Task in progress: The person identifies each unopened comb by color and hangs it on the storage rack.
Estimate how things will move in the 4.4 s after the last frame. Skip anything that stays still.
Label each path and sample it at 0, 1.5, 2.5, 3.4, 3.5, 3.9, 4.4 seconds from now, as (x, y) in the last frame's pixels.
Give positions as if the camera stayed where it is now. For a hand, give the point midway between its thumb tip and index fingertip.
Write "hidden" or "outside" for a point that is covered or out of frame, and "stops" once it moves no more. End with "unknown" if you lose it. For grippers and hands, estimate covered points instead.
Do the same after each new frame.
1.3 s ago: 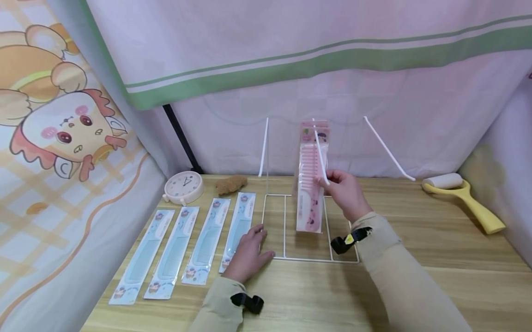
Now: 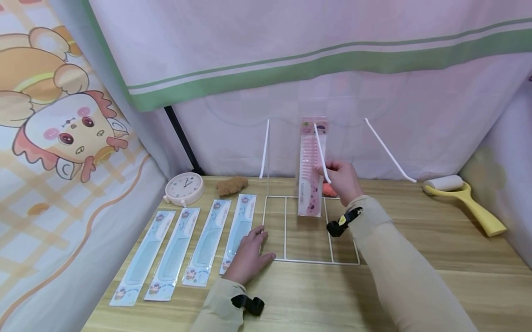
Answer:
packaged pink comb: (312, 170) (309, 159) stops
left hand: (267, 243) (265, 241) (266, 241) (265, 238) (265, 237) (259, 235) (240, 241)
right hand: (314, 168) (320, 178) (341, 218) (348, 237) stops

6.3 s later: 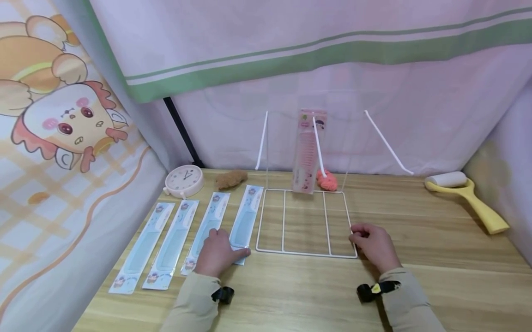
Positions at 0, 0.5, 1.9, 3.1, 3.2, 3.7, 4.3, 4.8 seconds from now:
packaged blue comb: (244, 224) (246, 225) (248, 224) (239, 212) (237, 211) (236, 216) (237, 219) (240, 222)
left hand: (233, 245) (234, 248) (236, 239) (219, 224) (215, 221) (202, 207) (218, 193) (231, 188)

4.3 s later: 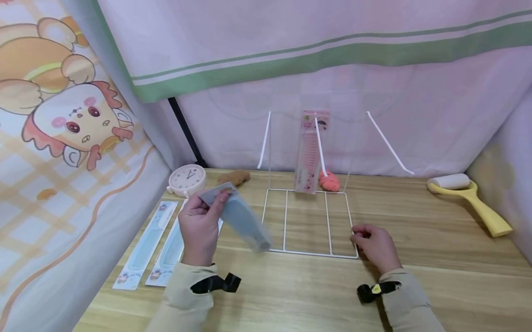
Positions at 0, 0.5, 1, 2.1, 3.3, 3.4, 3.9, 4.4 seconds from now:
packaged blue comb: (239, 217) (241, 220) (252, 215) (258, 211) (261, 203) stops
left hand: (220, 192) (233, 186) (250, 180) (258, 171) (261, 165) stops

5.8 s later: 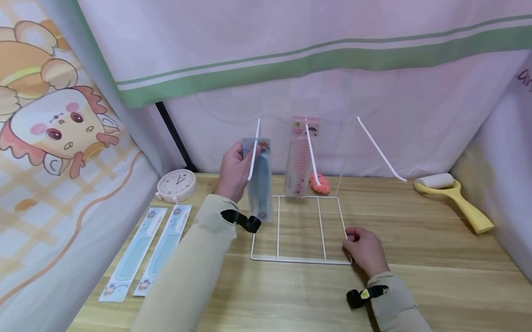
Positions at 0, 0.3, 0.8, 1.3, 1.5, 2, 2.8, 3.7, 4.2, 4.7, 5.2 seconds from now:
packaged blue comb: (259, 180) (259, 174) (259, 166) (260, 162) stops
left hand: (256, 147) (256, 141) (257, 134) (258, 130) (257, 132) (254, 146) (237, 176) (229, 195) (215, 212) (192, 225) (164, 237)

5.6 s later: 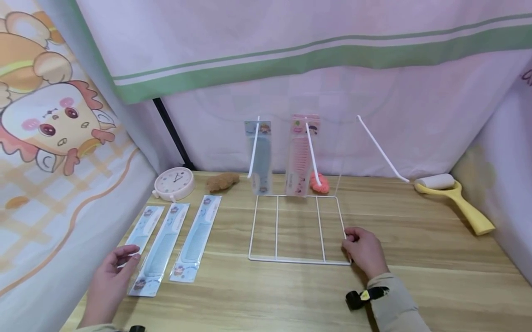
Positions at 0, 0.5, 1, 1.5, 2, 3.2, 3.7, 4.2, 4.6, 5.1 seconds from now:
packaged blue comb: (138, 240) (138, 240) (138, 240) (125, 255) (121, 255) (79, 257) (40, 266) (93, 252) (123, 244) (152, 242)
left hand: (136, 250) (104, 263) (103, 273) (105, 286) (103, 287) (47, 267) (23, 247) unknown

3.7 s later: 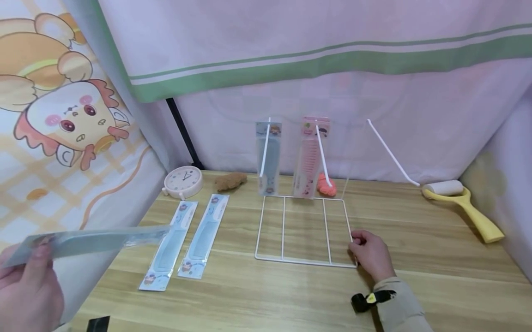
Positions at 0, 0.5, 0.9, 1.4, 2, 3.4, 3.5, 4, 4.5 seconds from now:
packaged blue comb: (90, 243) (123, 235) (152, 229) (175, 231) (199, 232) (245, 231) (248, 230) (257, 226) (260, 222)

